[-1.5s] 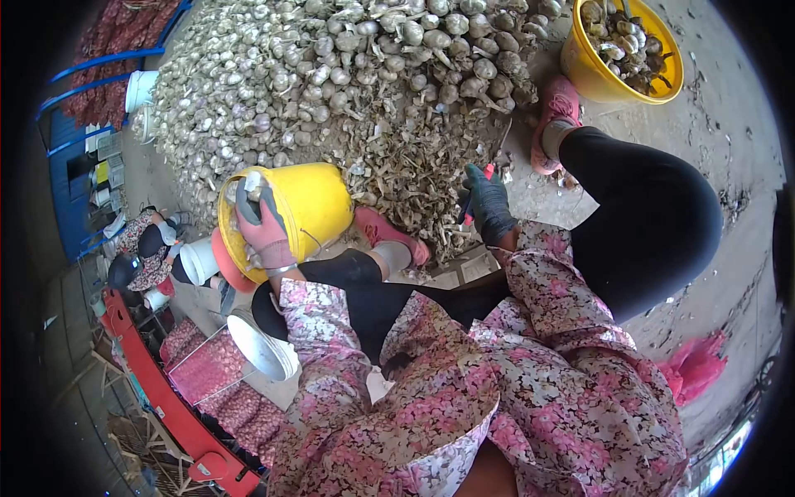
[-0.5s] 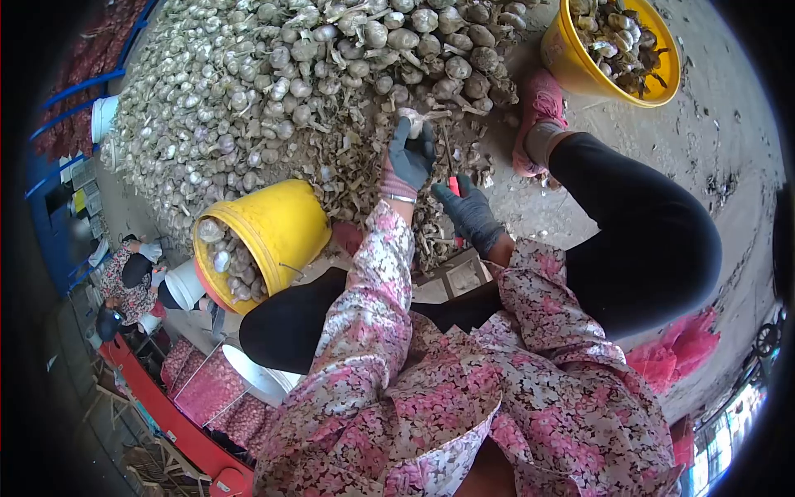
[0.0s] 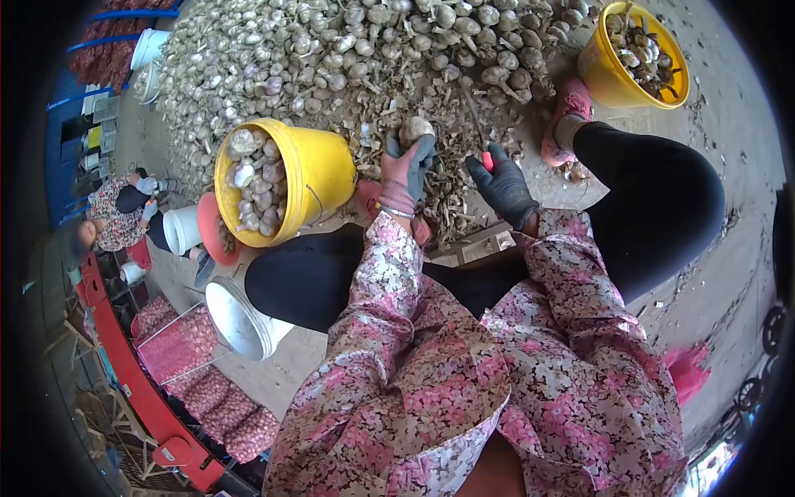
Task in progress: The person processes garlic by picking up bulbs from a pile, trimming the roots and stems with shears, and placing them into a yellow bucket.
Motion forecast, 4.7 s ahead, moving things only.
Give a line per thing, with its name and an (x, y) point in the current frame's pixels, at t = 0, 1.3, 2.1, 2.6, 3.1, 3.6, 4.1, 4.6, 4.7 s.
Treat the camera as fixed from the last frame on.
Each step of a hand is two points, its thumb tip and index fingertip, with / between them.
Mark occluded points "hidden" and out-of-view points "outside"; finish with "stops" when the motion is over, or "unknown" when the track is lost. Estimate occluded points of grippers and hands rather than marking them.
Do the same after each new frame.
red and blue handled shears: (484, 152) (479, 166) (505, 149) (514, 154) (511, 151) (516, 140) (471, 148) (466, 178) (457, 178)
white garlic bulb: (416, 130) (262, 167) hidden hidden hidden hidden hidden hidden hidden
purplish garlic bulb: hidden hidden (448, 68) (568, 32) hidden hidden hidden hidden hidden
small garlic bulb: hidden hidden hidden hidden (468, 69) (475, 91) (437, 119) (388, 132) (390, 127)
left hand: (418, 135)/(412, 125) (286, 165)/(289, 147) (463, 79)/(443, 61) (569, 28)/(565, 10) (476, 69)/(474, 66) (482, 98)/(474, 89) (437, 131)/(434, 109) (391, 135)/(391, 126) (392, 134)/(393, 124)
right hand: (469, 160)/(477, 150) (462, 175)/(465, 179) (485, 140)/(484, 147) (493, 147)/(491, 155) (495, 141)/(490, 146) (498, 136)/(502, 141) (476, 167)/(486, 138) (450, 186)/(460, 180) (446, 192)/(458, 185)

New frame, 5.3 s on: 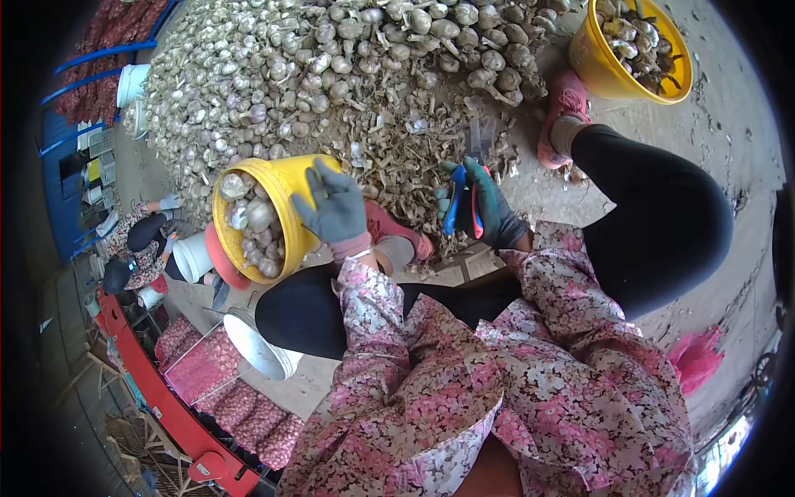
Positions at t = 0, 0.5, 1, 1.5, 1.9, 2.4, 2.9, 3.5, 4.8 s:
red and blue handled shears: (470, 174) (474, 152) (468, 154) (440, 199) (451, 199) (486, 140) (487, 136) (454, 189) (453, 204)
white garlic bulb: hidden (421, 82) (429, 128) (387, 169) (400, 175) hidden hidden hidden hidden
white garlic bulb: hidden hidden (479, 80) (479, 80) (479, 80) (479, 80) (462, 91) (394, 160) (410, 202)
left hand: (300, 192)/(317, 163) (428, 85)/(413, 82) (451, 139)/(430, 121) (382, 188)/(383, 162) (393, 188)/(388, 163) (309, 193)/(328, 164) (394, 144)/(422, 145) (374, 168)/(394, 156) (431, 213)/(406, 192)
right hand: (465, 162)/(445, 175) (461, 156)/(477, 147) (469, 173)/(481, 153) (440, 222)/(453, 177) (448, 213)/(456, 204) (469, 135)/(469, 152) (474, 145)/(480, 153) (439, 204)/(444, 200) (466, 213)/(464, 198)

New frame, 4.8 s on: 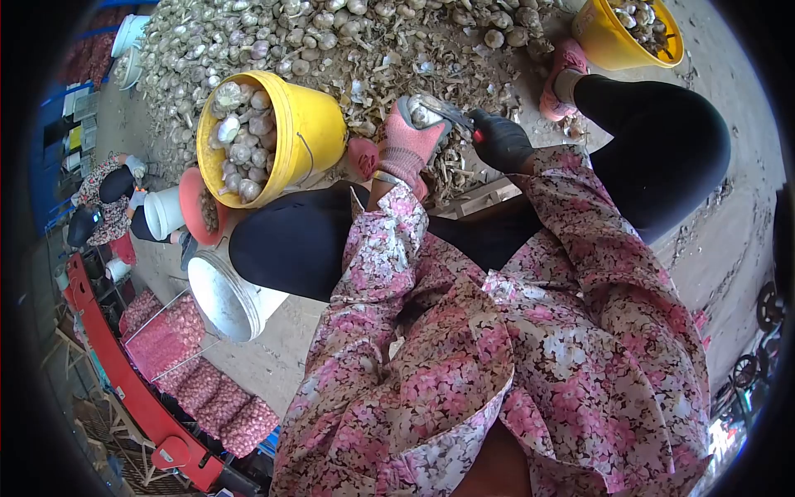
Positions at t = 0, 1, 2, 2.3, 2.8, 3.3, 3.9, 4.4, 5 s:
red and blue handled shears: (465, 125) (469, 131) (493, 71) (481, 69) (471, 114) (485, 105) (502, 104) (493, 94) (496, 77)
white garlic bulb: (424, 112) (231, 133) hidden hidden hidden hidden hidden hidden hidden
white garlic bulb: hidden hidden outside (440, 43) (436, 86) (416, 62) (290, 89) hidden hidden
left hand: (446, 122)/(421, 100) (249, 134)/(216, 122) outside (450, 57)/(434, 34) (454, 98)/(431, 69) (420, 74)/(425, 54) (297, 111)/(296, 70) (441, 11)/outside outside
right hand: (478, 134)/(476, 121) (463, 113)/(459, 125) (479, 73)/(488, 72) (483, 87)/(500, 54) (474, 127)/(478, 112) (470, 116)/(474, 117) (479, 101)/(475, 109) (487, 78)/(470, 86) (480, 73)/(481, 75)

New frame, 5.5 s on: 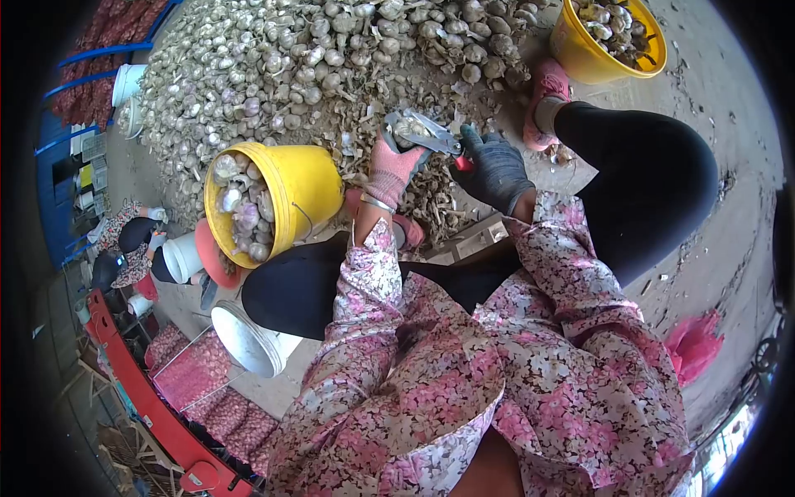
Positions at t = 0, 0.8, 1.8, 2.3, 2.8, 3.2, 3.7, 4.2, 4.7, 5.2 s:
red and blue handled shears: (452, 149) (454, 169) (459, 131) (460, 131) (459, 151) (434, 170) (456, 147) (454, 153) (457, 135) (453, 120)
white garlic bulb: (409, 130) (397, 151) hidden hidden hidden hidden hidden hidden hidden hidden
large white garlic bulb: hidden hidden (383, 11) (430, 81) (374, 120) (394, 147) (401, 148) hidden hidden hidden
white garlic bulb: hidden hidden hidden hidden hidden hidden hidden hidden (378, 23) (401, 76)
left hand: (426, 144)/(404, 117) (406, 163)/(401, 149) (398, 10)/(378, 14) (433, 95)/(416, 74) (386, 129)/(367, 109) (418, 161)/(384, 132) (408, 166)/(386, 133) (314, 144)/(309, 134) (394, 18)/(373, 15) (389, 84)/(403, 79)
right hand: (458, 168)/(467, 136) (458, 179)/(465, 178) (442, 130)/(442, 140) (443, 137)/(455, 135) (444, 165)/(450, 158) (439, 185)/(448, 151) (446, 159)/(453, 162) (454, 130)/(438, 150) (439, 133)/(437, 147) (443, 130)/(463, 109)

